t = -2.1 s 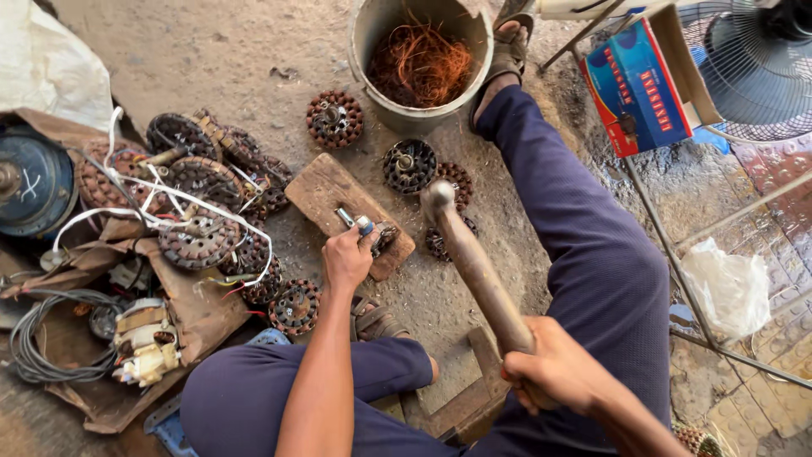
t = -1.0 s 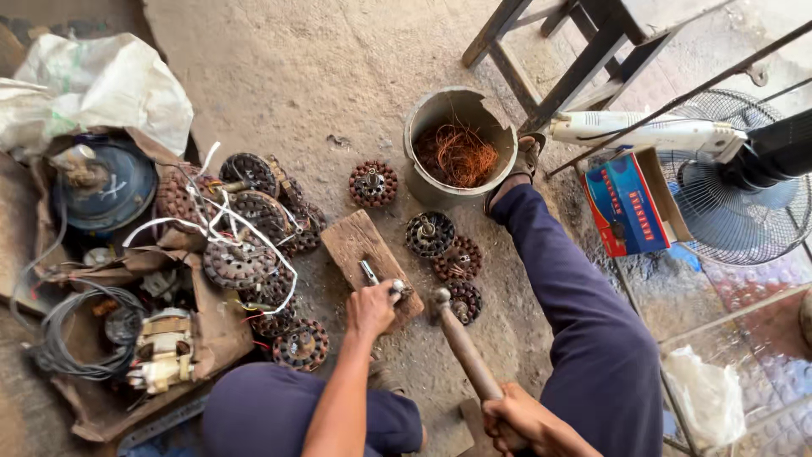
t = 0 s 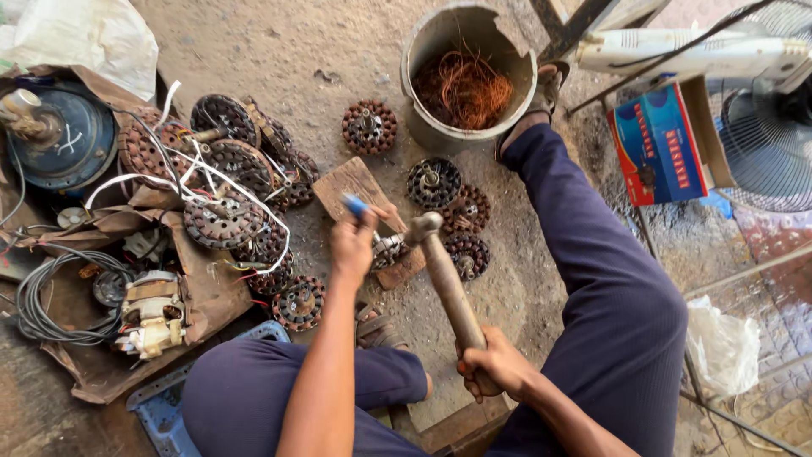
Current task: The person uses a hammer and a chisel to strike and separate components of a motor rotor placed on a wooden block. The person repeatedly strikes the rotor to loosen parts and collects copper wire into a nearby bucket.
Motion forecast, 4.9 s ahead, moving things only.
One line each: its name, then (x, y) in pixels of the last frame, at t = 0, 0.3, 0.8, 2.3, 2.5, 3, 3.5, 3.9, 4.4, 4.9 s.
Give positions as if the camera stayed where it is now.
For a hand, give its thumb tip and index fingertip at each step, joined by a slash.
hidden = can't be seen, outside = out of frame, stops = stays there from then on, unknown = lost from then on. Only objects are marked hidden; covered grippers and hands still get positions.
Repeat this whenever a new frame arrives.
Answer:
ball-peen hammer with wooden handle: (452, 294) (436, 299) (429, 307) (451, 275) (490, 265) (465, 317) (473, 323) (522, 286) (448, 294) (592, 308)
blue-handled chisel: (360, 211) (359, 244) (362, 224) (397, 236) (406, 241) (400, 239) (372, 230) (383, 248) (389, 249) (399, 246)
left hand: (368, 210)/(381, 214) (369, 267)/(355, 251) (373, 223)/(358, 211) (389, 245)/(399, 227) (391, 238)/(410, 225) (408, 253)/(390, 245) (387, 235)/(383, 231) (391, 249)/(386, 240) (391, 249)/(387, 241) (383, 248)/(399, 237)
right hand: (466, 361)/(465, 352) (442, 325)/(439, 330) (433, 335)/(434, 340) (462, 359)/(469, 352) (542, 380)/(542, 357) (486, 382)/(480, 374) (474, 378)/(477, 385) (534, 418)/(523, 399) (456, 380)/(459, 376) (482, 344)/(494, 332)

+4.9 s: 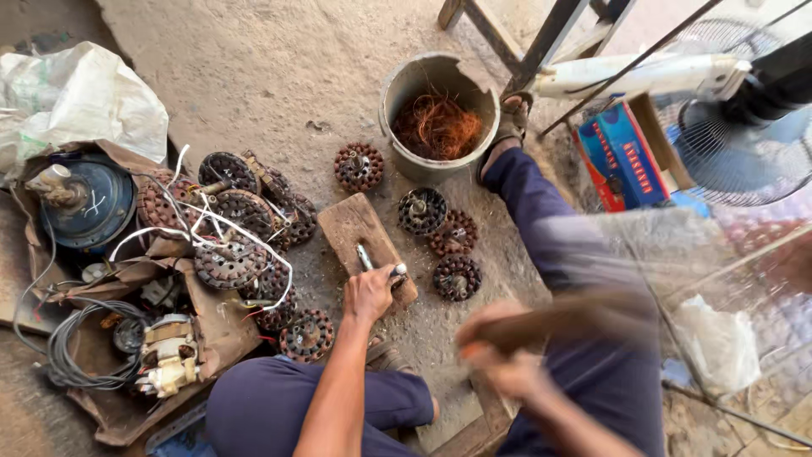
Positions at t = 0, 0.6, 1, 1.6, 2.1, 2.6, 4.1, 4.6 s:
ball-peen hammer with wooden handle: (571, 311) (441, 325) (451, 304) (446, 323) (424, 338) (419, 344) (425, 336) (427, 333)
blue-handled chisel: (396, 274) (390, 277) (377, 257) (377, 267) (371, 269) (344, 257) (385, 260) (392, 261)
left hand: (381, 277)/(395, 266) (386, 275)/(391, 263) (377, 264)/(373, 261) (382, 270)/(383, 262) (378, 272)/(377, 268) (368, 269)/(354, 262) (371, 279)/(367, 270) (375, 280)/(372, 272)
right hand: (474, 356)/(484, 343) (459, 386)/(460, 377) (454, 378)/(454, 368) (457, 392)/(455, 385) (426, 351)/(430, 358) (433, 364)/(427, 371) (429, 358)/(430, 364) (430, 355)/(431, 363)

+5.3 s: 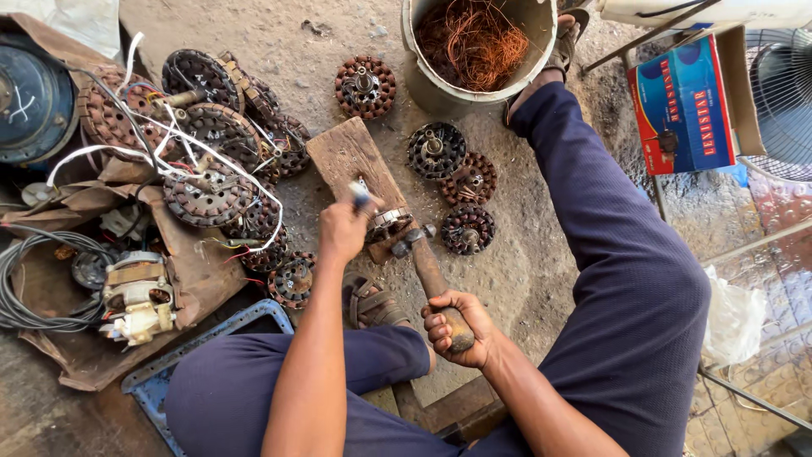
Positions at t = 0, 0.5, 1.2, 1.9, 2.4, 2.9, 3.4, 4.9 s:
ball-peen hammer with wooden handle: (433, 282) (433, 279) (429, 286) (433, 280) (448, 282) (484, 254) (479, 296) (494, 253)
blue-handled chisel: (360, 201) (376, 205) (358, 191) (368, 209) (379, 219) (402, 202) (406, 208) (394, 212)
left hand: (374, 197)/(372, 199) (372, 235)/(367, 217) (365, 191)/(360, 191) (383, 212)/(378, 205) (389, 214)/(388, 203) (406, 202)/(407, 187) (408, 202)/(411, 193) (388, 213)/(393, 198)
right hand: (435, 301)/(434, 309) (436, 300)/(434, 309) (429, 303)/(429, 313) (436, 298)/(434, 309) (451, 331)/(448, 328) (507, 338)/(513, 322) (506, 357)/(505, 348) (519, 351)/(522, 336)

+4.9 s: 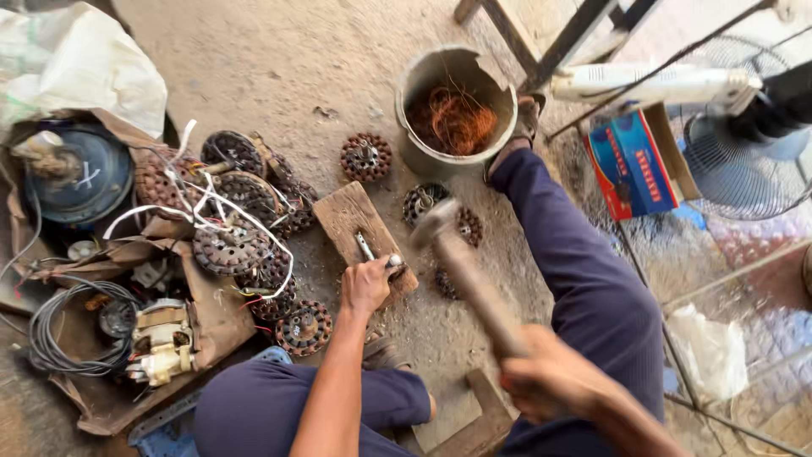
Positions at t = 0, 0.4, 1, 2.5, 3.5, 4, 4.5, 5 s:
ball-peen hammer with wooden handle: (480, 292) (456, 307) (556, 297) (446, 299) (431, 325) stops
blue-handled chisel: (391, 264) (397, 259) (396, 267) (391, 261) (377, 261) (374, 253) (374, 264) (363, 273)
left hand: (386, 265)/(390, 252) (385, 262)/(398, 254) (381, 265)/(395, 253) (379, 268)/(385, 259) (373, 280)/(369, 265) (378, 280)/(369, 264) (371, 289)/(362, 271) (372, 291)/(361, 279)
right hand: (509, 380)/(511, 368) (473, 363)/(476, 363) (468, 372)/(473, 352) (459, 349)/(462, 338) (436, 345)/(438, 351) (431, 347)/(434, 355) stops

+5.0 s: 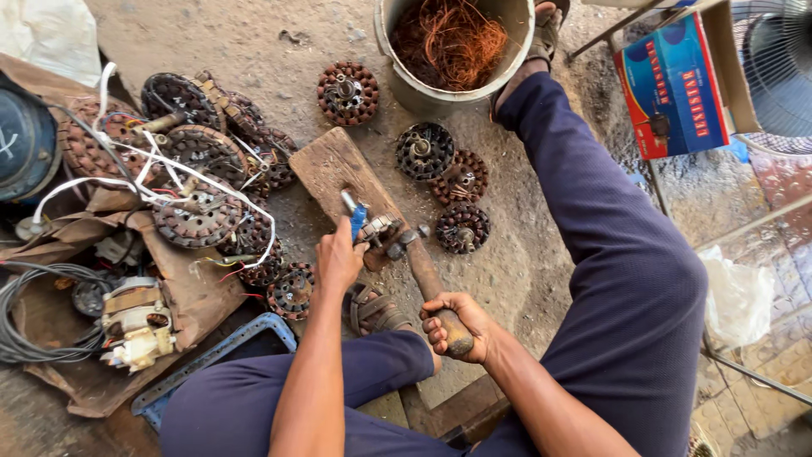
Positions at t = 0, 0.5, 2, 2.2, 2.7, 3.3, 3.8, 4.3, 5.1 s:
ball-peen hammer with wooden handle: (428, 279) (428, 278) (418, 283) (446, 288) (471, 268) (464, 292) (493, 269) (477, 269) (486, 280)
blue-handled chisel: (357, 225) (352, 225) (358, 228) (362, 221) (386, 217) (371, 203) (359, 199) (384, 223) (357, 220)
left hand: (367, 244)/(354, 231) (360, 245)/(351, 234) (370, 222)/(368, 214) (372, 221)/(369, 207) (378, 211)/(386, 195) (381, 209)/(370, 210) (375, 204)/(367, 203) (376, 215)/(382, 206) (368, 223)/(368, 213)
right hand: (429, 305)/(432, 313) (430, 299)/(435, 308) (411, 299)/(416, 307) (445, 326)/(441, 334) (496, 350)/(502, 335) (489, 352)/(488, 350) (500, 341)/(502, 337) (456, 355)/(468, 343) (496, 363)/(493, 353)

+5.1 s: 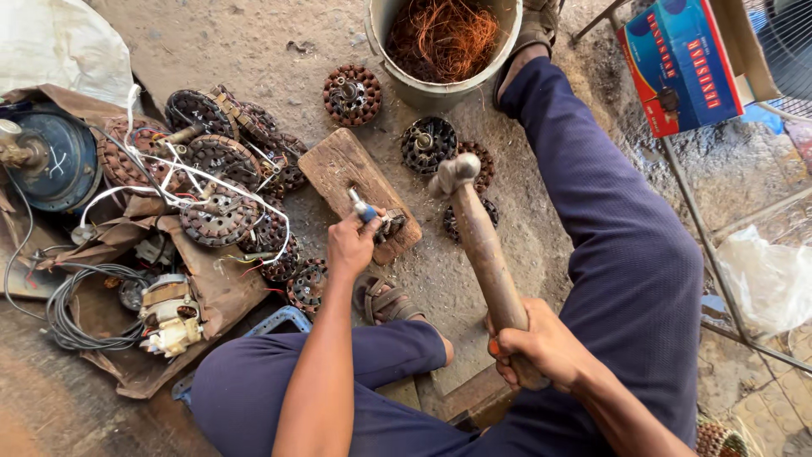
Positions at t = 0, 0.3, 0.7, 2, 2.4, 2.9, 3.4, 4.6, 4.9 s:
ball-peen hammer with wooden handle: (488, 267) (515, 246) (468, 260) (467, 245) (436, 261) (461, 284) (442, 275) (436, 278) (436, 280)
blue-handled chisel: (368, 216) (380, 219) (392, 215) (384, 205) (377, 202) (347, 173) (368, 200) (364, 210) (372, 215)
left hand: (378, 218)/(378, 208) (387, 221)/(383, 210) (380, 217)/(391, 201) (388, 211)/(379, 200) (385, 210)/(376, 206) (361, 181)/(374, 182) (371, 237)/(358, 220) (378, 213)/(374, 207) (381, 217)/(377, 211)
right hand: (500, 348)/(498, 339) (531, 380)/(525, 365) (512, 352)/(515, 346) (474, 330)/(473, 316) (462, 324)/(467, 317) (478, 340)/(479, 335) (451, 303)/(458, 307) (439, 312)/(441, 315) (438, 310)/(440, 314)

